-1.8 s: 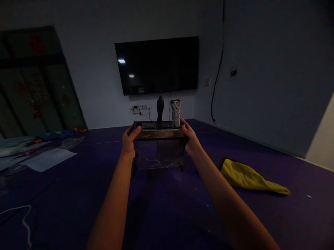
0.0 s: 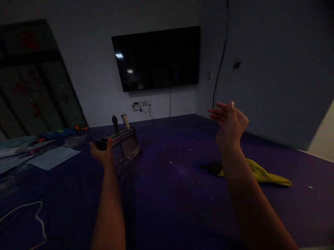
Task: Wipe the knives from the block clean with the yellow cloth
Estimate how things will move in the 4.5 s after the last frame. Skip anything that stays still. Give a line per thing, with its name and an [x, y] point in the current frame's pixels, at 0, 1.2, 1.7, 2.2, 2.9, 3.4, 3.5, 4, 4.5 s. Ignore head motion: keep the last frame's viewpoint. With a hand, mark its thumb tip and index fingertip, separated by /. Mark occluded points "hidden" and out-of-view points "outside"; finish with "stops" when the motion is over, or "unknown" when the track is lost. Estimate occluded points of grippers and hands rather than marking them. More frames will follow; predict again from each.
steel cleaver with patterned handle: [126, 125] [125, 126] [124, 103] [184, 173] [177, 167] [170, 163] [171, 164] stops
yellow cloth with dark backing: [253, 173] [253, 173] [253, 173] [253, 173] [253, 173] [243, 176] [238, 170] [199, 178] [199, 177]
left hand: [110, 139]/[95, 140] [129, 117]/[128, 120] [126, 82]/[123, 87] [195, 214]/[206, 214] [191, 190]/[187, 191] [182, 183]/[179, 183] [184, 184]/[180, 184] [188, 189]/[183, 187] [188, 188]/[183, 187]
right hand: [231, 104]/[214, 108] [206, 159]/[208, 162] [202, 156]/[204, 162] [189, 164]/[189, 174] [200, 153]/[197, 154] [224, 155]/[230, 160] [227, 149]/[233, 156] [189, 164]/[189, 157] [188, 167]/[186, 168]

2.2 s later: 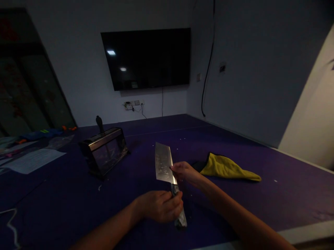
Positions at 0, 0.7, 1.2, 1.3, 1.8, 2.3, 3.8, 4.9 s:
steel cleaver with patterned handle: [167, 172] [161, 167] [155, 163] [156, 164] [159, 164] [158, 163] [165, 165] [167, 166]
yellow cloth with dark backing: [224, 168] [224, 168] [221, 172] [217, 168] [179, 177] [179, 176] [183, 177] [190, 170]
left hand: [174, 211]/[184, 211] [172, 189]/[170, 189] [165, 182]/[163, 182] [166, 183]/[164, 183] [170, 187]/[167, 186] [170, 186]/[166, 186] [173, 193]/[169, 192] [173, 196]/[170, 194]
right hand: [172, 164]/[172, 173] [184, 153]/[182, 154] [206, 154]/[212, 158] [209, 148]/[214, 155] [173, 164]/[174, 156] [171, 166]/[170, 167] [180, 165]/[172, 158] [189, 160]/[183, 146]

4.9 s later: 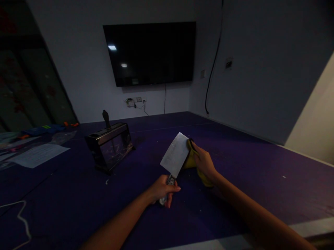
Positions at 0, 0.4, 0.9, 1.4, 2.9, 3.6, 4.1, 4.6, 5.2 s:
steel cleaver with patterned handle: [174, 161] [174, 161] [174, 161] [173, 161] [176, 163] [173, 157] [178, 164] [178, 166] [179, 158]
yellow cloth with dark backing: [197, 165] [197, 165] [201, 164] [198, 164] [200, 161] [189, 166] [194, 162] [198, 162] [192, 166]
left hand: [181, 190]/[177, 189] [182, 189]/[177, 189] [182, 188]/[176, 191] [182, 188]/[176, 189] [182, 191]/[176, 193] [178, 187]/[173, 194] [182, 193]/[175, 195] stops
right hand: [195, 155]/[189, 142] [196, 155]/[188, 143] [196, 155]/[189, 140] [186, 161]/[178, 149] [190, 156]/[182, 145] [176, 179]/[163, 169] [189, 159]/[179, 147] [193, 155]/[184, 144] [177, 177]/[162, 169]

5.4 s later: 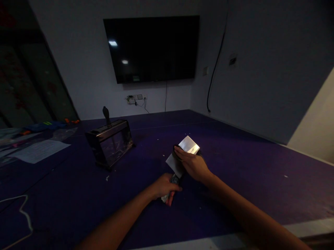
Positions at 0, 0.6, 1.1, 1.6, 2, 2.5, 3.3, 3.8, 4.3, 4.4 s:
steel cleaver with patterned handle: [178, 162] [179, 165] [173, 154] [171, 154] [173, 158] [171, 156] [169, 150] [168, 153] stops
yellow cloth with dark backing: [190, 164] [199, 161] [190, 162] [190, 162] [190, 160] [199, 162] [196, 162] [195, 163] [191, 161] [190, 161]
left hand: [182, 191]/[174, 193] [185, 193]/[177, 192] [179, 184]/[173, 189] [179, 182]/[172, 188] [181, 184]/[174, 187] [171, 173]/[177, 181] [169, 168]/[160, 165] [169, 169]/[166, 171] stops
right hand: [183, 164]/[170, 154] [195, 151]/[187, 140] [178, 174]/[164, 166] [179, 175]/[165, 166] [189, 159]/[178, 148] [199, 148]/[195, 137] [196, 151]/[191, 139] [193, 155]/[186, 141] [189, 160]/[177, 149] [188, 161]/[177, 150]

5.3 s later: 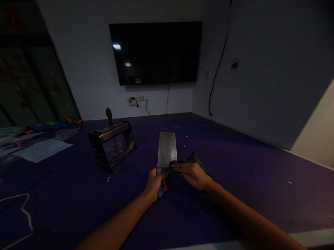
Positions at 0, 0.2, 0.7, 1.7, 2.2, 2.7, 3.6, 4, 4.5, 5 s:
steel cleaver with patterned handle: [166, 155] [168, 155] [174, 160] [171, 158] [171, 157] [180, 167] [176, 158] [177, 162] [181, 169] [179, 168]
yellow cloth with dark backing: [192, 164] [192, 163] [191, 166] [190, 164] [192, 164] [201, 166] [192, 166] [192, 167] [201, 167] [195, 168]
left hand: [168, 173]/[165, 172] [168, 173]/[166, 173] [171, 177]/[169, 176] [169, 177]/[168, 176] [171, 176]/[168, 175] [176, 183]/[172, 182] [171, 180]/[170, 179] [172, 182]/[171, 180] stops
right hand: [183, 176]/[171, 171] [185, 173]/[172, 168] [191, 162]/[180, 153] [187, 170]/[173, 161] [183, 174]/[168, 167] [198, 155]/[190, 146] [181, 180]/[166, 174] [185, 169]/[172, 162] [195, 156]/[188, 148] [189, 166]/[177, 157]

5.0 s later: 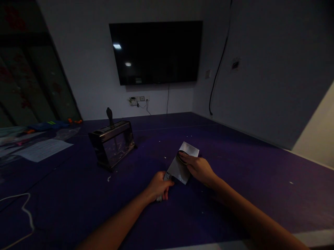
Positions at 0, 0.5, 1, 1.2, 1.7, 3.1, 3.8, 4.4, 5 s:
steel cleaver with patterned handle: [179, 168] [181, 160] [181, 163] [181, 169] [182, 171] [170, 159] [177, 158] [179, 169] [165, 146]
left hand: [173, 184]/[172, 182] [173, 182]/[171, 182] [173, 184]/[172, 183] [174, 185]/[172, 183] [175, 186]/[172, 183] [169, 177]/[167, 176] [171, 180]/[169, 179] [174, 185]/[172, 182] [160, 163]/[157, 165]
right hand: [189, 165]/[177, 157] [182, 179]/[167, 173] [184, 172]/[170, 165] [189, 162]/[178, 152] [196, 154]/[189, 143] [186, 169]/[173, 159] [181, 178]/[167, 172] [193, 158]/[183, 148] [199, 154]/[192, 148]

